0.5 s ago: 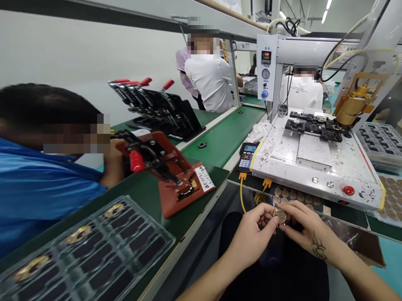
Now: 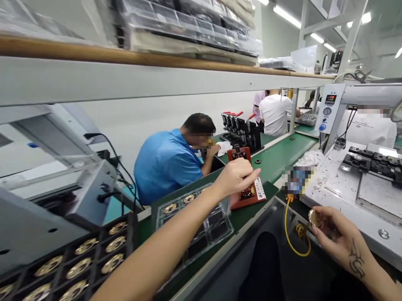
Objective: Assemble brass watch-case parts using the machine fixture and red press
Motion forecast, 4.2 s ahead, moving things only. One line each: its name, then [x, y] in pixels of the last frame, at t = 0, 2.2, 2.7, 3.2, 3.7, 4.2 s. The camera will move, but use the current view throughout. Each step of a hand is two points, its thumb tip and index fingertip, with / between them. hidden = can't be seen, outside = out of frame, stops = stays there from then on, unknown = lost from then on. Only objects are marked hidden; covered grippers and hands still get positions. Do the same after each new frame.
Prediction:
brass watch case: [315, 218] [246, 195] stops
brass watch case: [247, 193] outside outside hidden hidden hidden
brass watch case: [205, 191] [205, 191] [205, 191] [205, 192] [243, 192] [359, 223]
red-handled press lever: [242, 171] [240, 162] stops
left hand: [258, 168]/[245, 181] outside outside [207, 189]/[203, 191] [241, 192]/[238, 192] [349, 225]/[348, 232]
right hand: [315, 225]/[313, 211] [236, 167]/[230, 161] [258, 205]/[251, 192] unknown

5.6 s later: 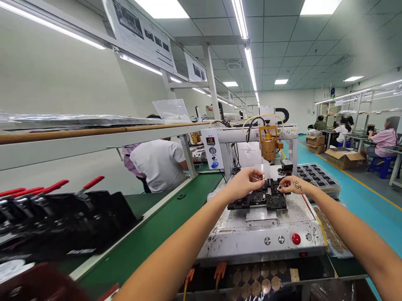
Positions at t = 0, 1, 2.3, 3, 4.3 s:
brass watch case: [280, 188] [272, 185] stops
brass watch case: [262, 177] [258, 291] outside outside outside
round bronze case-back disc: hidden hidden [284, 296] outside outside
left hand: [265, 182]/[263, 179] outside/[265, 286] outside outside outside
right hand: [280, 191]/[281, 188] [308, 245]/[312, 246] [281, 293]/[284, 291] outside outside

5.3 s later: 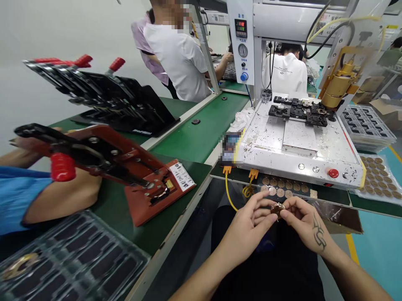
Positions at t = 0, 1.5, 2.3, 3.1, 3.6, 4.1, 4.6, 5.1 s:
brass watch case: [158, 194] [158, 194] [142, 200] [20, 264] [88, 270] [130, 263] [139, 262] [143, 263]
brass watch case: [277, 210] [193, 181] [161, 188] [151, 201] stops
red-handled press lever: [63, 166] outside hidden hidden [43, 175] stops
right hand: [280, 211]/[282, 215] [194, 190]/[192, 180] [165, 192]/[165, 188] unknown

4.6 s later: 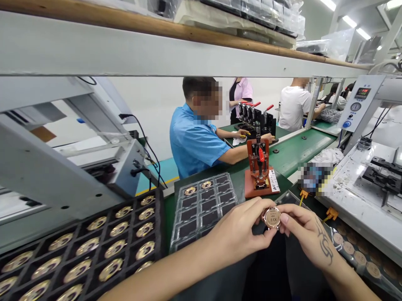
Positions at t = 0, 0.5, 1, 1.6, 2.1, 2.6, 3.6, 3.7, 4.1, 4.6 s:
brass watch case: [272, 217] [273, 220] [223, 236] outside outside hidden hidden hidden hidden hidden
brass watch case: [206, 184] [206, 184] [206, 184] [206, 184] [206, 186] [238, 182] outside outside outside outside
left hand: [270, 226]/[278, 213] [270, 227]/[278, 214] [214, 244]/[213, 240] outside [210, 183]/[205, 185] [236, 182]/[234, 181] outside outside outside outside
right hand: [280, 215]/[271, 211] [280, 217]/[272, 215] [268, 244]/[266, 236] [277, 248]/[273, 236] [292, 245]/[287, 241] [317, 237]/[308, 237] outside outside outside outside

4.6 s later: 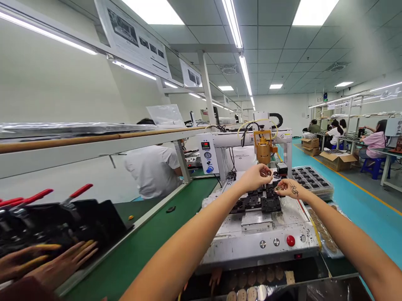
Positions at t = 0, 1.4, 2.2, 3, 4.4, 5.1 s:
brass watch case: [271, 175] outside [261, 297] outside outside outside
brass watch case: [277, 189] [269, 187] stops
round bronze case-back disc: hidden [264, 292] [286, 293] outside outside outside
left hand: [272, 179]/[270, 175] outside outside/[266, 297] outside outside outside
right hand: [275, 194]/[278, 189] [273, 289]/[267, 290] [287, 290]/[286, 291] outside outside outside

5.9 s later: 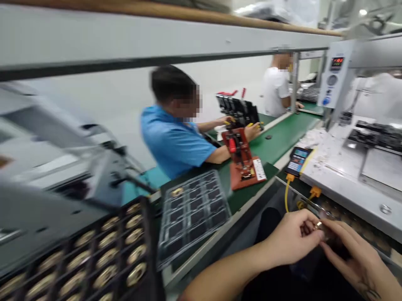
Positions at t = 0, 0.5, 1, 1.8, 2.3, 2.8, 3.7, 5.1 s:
brass watch case: [318, 225] [304, 208] [291, 192] [261, 174] [239, 175] stops
brass watch case: [246, 176] [246, 176] [246, 176] [238, 174] [199, 174] [182, 177] [209, 224] outside
red-handled press lever: [232, 145] [229, 153] [217, 87] [217, 88] [216, 89] [219, 93] [233, 147] [233, 147]
left hand: [323, 237]/[320, 232] [249, 154]/[243, 163] [214, 79]/[216, 96] [242, 178]/[240, 176] [202, 179]/[202, 174] [179, 179]/[182, 171] [199, 232]/[204, 226] [171, 194]/[166, 198]

